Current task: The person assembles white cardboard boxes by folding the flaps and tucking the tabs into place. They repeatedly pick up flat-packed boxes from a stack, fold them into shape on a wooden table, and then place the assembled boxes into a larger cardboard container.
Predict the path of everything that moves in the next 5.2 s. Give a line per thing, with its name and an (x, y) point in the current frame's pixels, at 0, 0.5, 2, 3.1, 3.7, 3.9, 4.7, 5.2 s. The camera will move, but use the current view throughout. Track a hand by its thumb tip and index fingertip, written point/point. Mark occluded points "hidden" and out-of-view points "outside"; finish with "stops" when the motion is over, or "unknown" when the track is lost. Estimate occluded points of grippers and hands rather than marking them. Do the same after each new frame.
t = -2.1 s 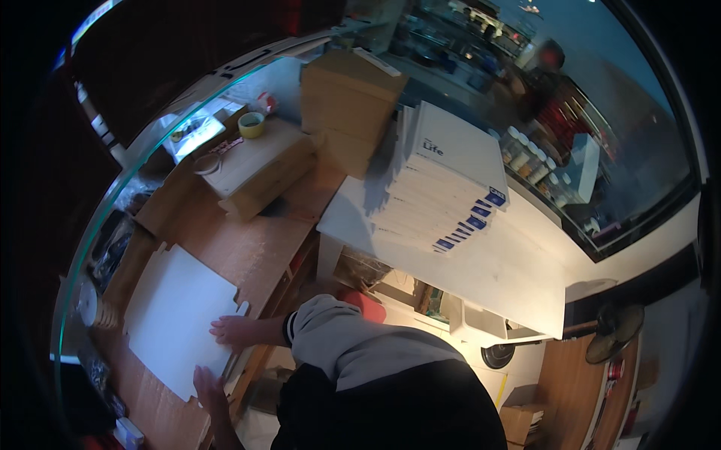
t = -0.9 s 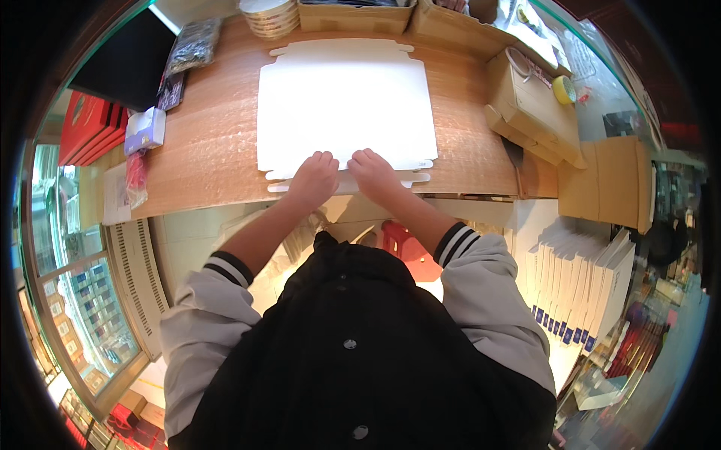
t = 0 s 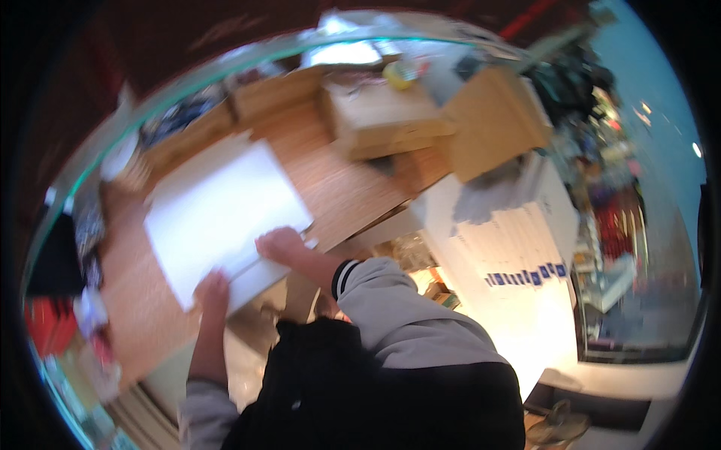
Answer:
white cardboard cake box lid: (225, 214) (214, 224) (223, 231) (221, 222) (215, 230) (221, 230) (223, 239) (219, 237)
left hand: (221, 280)/(219, 287) (227, 285)/(220, 274) (231, 304)/(229, 304) (234, 289)/(229, 295) (237, 288)/(229, 278) (238, 299)/(233, 286) (236, 309)/(233, 298) (237, 300)/(235, 296)
right hand: (258, 249)/(268, 254) (274, 214)/(281, 219) (257, 273)/(257, 265) (245, 277)/(251, 273) (294, 205)/(298, 213) (312, 190)/(307, 195) (279, 282)/(276, 277) (263, 274)/(261, 268)

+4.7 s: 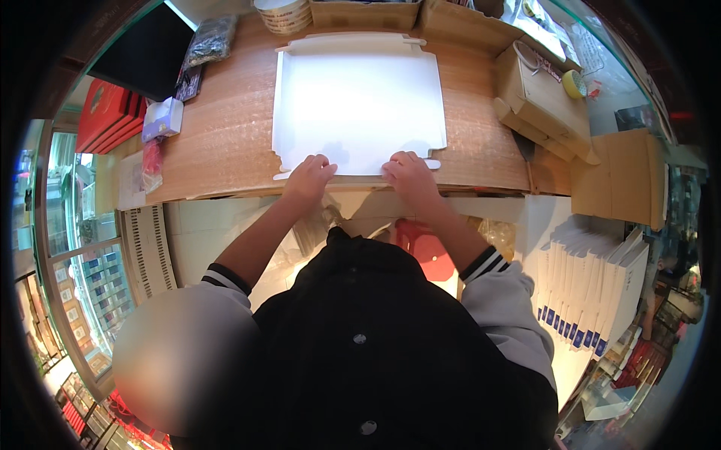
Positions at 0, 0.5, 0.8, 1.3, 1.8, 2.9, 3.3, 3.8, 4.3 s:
white cardboard cake box lid: (359, 108) (355, 105) (354, 105) (355, 99) (354, 103) (376, 107) (367, 102) stops
left hand: (328, 177)/(332, 166) (335, 169)/(335, 165) (344, 163)/(338, 161) (341, 155)/(341, 149) (322, 145)/(314, 153) (347, 186)/(351, 163) (320, 168)/(321, 161) (331, 166)/(332, 164) (330, 163)/(323, 160)
right hand: (387, 176)/(388, 170) (375, 161)/(377, 156) (361, 161)/(364, 159) (385, 142)/(386, 139) (393, 142)/(398, 150) (397, 166)/(383, 162) (373, 175)/(378, 168) (370, 164)/(374, 159) (380, 168)/(379, 166)

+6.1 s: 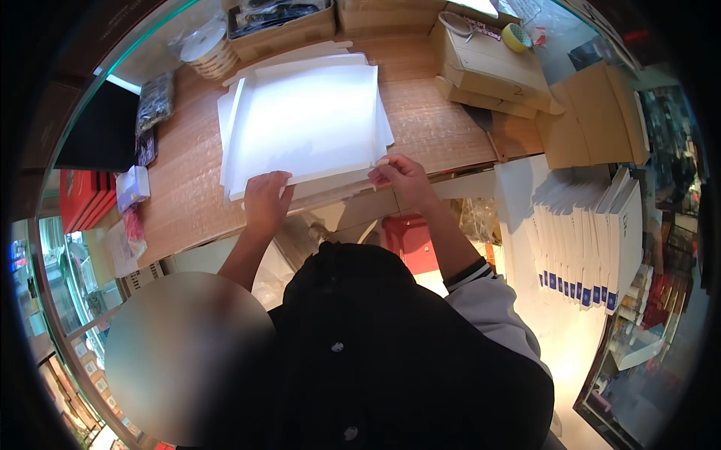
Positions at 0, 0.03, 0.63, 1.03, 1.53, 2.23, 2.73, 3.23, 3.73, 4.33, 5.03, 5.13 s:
white cardboard cake box lid: (306, 124) (306, 125) (307, 130) (300, 133) (305, 135) (299, 121) (303, 125) (301, 129) (308, 128) (317, 128) (282, 128) (285, 129)
left hand: (291, 184)/(288, 178) (291, 185)/(289, 179) (301, 234)/(301, 224) (238, 196)/(240, 184) (251, 198)/(252, 197) (250, 204)/(247, 203) (263, 203)/(258, 205) (277, 205)/(267, 206) (306, 211)/(301, 208) (310, 210)/(308, 207) (296, 203)/(299, 201) (289, 204)/(294, 203)
right hand: (383, 168)/(377, 163) (380, 170)/(376, 165) (394, 175)/(393, 167) (403, 179)/(402, 172) (400, 178)/(392, 170) (368, 178)/(370, 175) (365, 170)/(376, 168) (360, 178)/(365, 173) (331, 194)/(328, 191) (340, 196)/(338, 194) (326, 207)/(322, 197) (330, 211)/(327, 199)

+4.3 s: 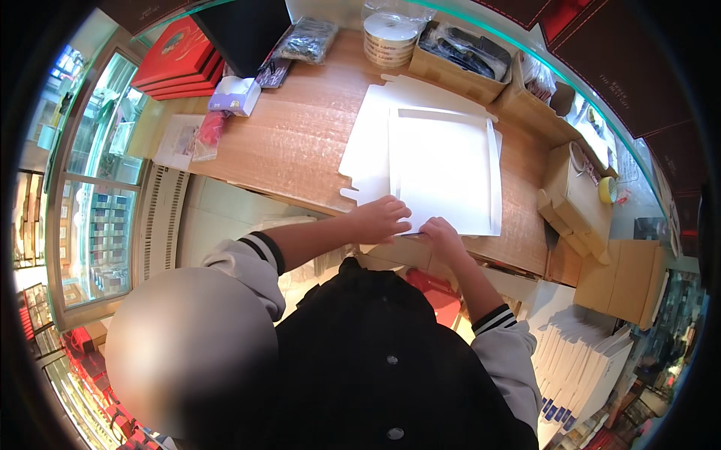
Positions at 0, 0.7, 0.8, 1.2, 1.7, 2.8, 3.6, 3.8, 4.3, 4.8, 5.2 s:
white cardboard cake box lid: (443, 172) (415, 151) (417, 155) (428, 178) (420, 143) (417, 172) (422, 168) (422, 169) (424, 171) (425, 167) (439, 175)
left hand: (397, 233)/(397, 229) (386, 218)/(390, 218) (380, 216)/(385, 217) (367, 218)/(373, 218) (345, 174)/(342, 180) (342, 196)/(351, 190) (344, 196)/(349, 191) (346, 203)/(349, 199) (353, 194)/(357, 194) (368, 198)/(365, 196) (397, 225)/(389, 222)
right hand: (422, 235)/(422, 233) (406, 237)/(410, 228) (408, 243)/(414, 232) (423, 238)/(429, 226) (488, 169)/(496, 158) (470, 234)/(466, 226) (460, 235)/(459, 227) (459, 240)/(458, 233) (457, 232)/(451, 230) (452, 228)/(454, 227) (429, 232)/(427, 230)

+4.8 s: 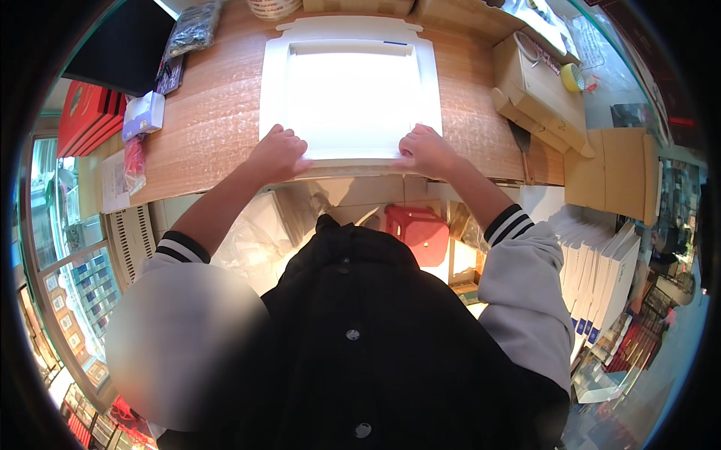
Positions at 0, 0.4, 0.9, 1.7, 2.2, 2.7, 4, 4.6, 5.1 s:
white cardboard cake box lid: (350, 101) (368, 104) (367, 106) (368, 105) (331, 98) (340, 96) (361, 110) (364, 126) (363, 90)
left hand: (300, 157)/(296, 155) (341, 173)/(330, 173) (343, 183)/(353, 173) (308, 167)/(308, 164) (323, 169)/(325, 167) (320, 164)/(321, 164) (279, 157)/(272, 143) (301, 175)/(298, 182) (293, 254)/(292, 258)
right hand: (403, 156)/(405, 154) (379, 168)/(375, 166) (384, 175)/(381, 174) (381, 165)/(376, 161) (354, 181)/(352, 169) (352, 189)/(352, 174) (420, 175)/(423, 159) (422, 176)/(416, 176) (426, 130)/(421, 135)

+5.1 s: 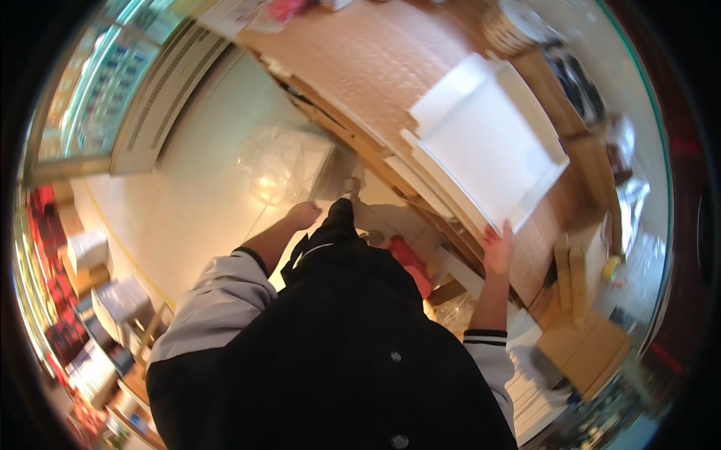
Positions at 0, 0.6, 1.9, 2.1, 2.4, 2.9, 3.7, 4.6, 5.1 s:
white cardboard cake box lid: (491, 154) (542, 173) (530, 173) (506, 169) (507, 141) (507, 141) (490, 149) (565, 355) outside
white square cake box base: hidden (291, 162) (259, 178) (214, 178) (313, 95) (483, 226) (491, 146) hidden hidden
left hand: (318, 211)/(312, 213) (294, 185)/(294, 182) (256, 181)/(251, 187) (215, 181)/(205, 181) (333, 215)/(311, 172) (402, 188)/(398, 175) (398, 139)/(404, 123) (523, 286)/(534, 298) (517, 296)/(530, 297)
right hand: (508, 222)/(499, 220) (535, 244)/(529, 247) (530, 237)/(523, 243) (522, 245)/(521, 245) (442, 259)/(447, 196) (528, 268)/(515, 247) (496, 205)/(502, 208) (512, 409)/(520, 372) outside

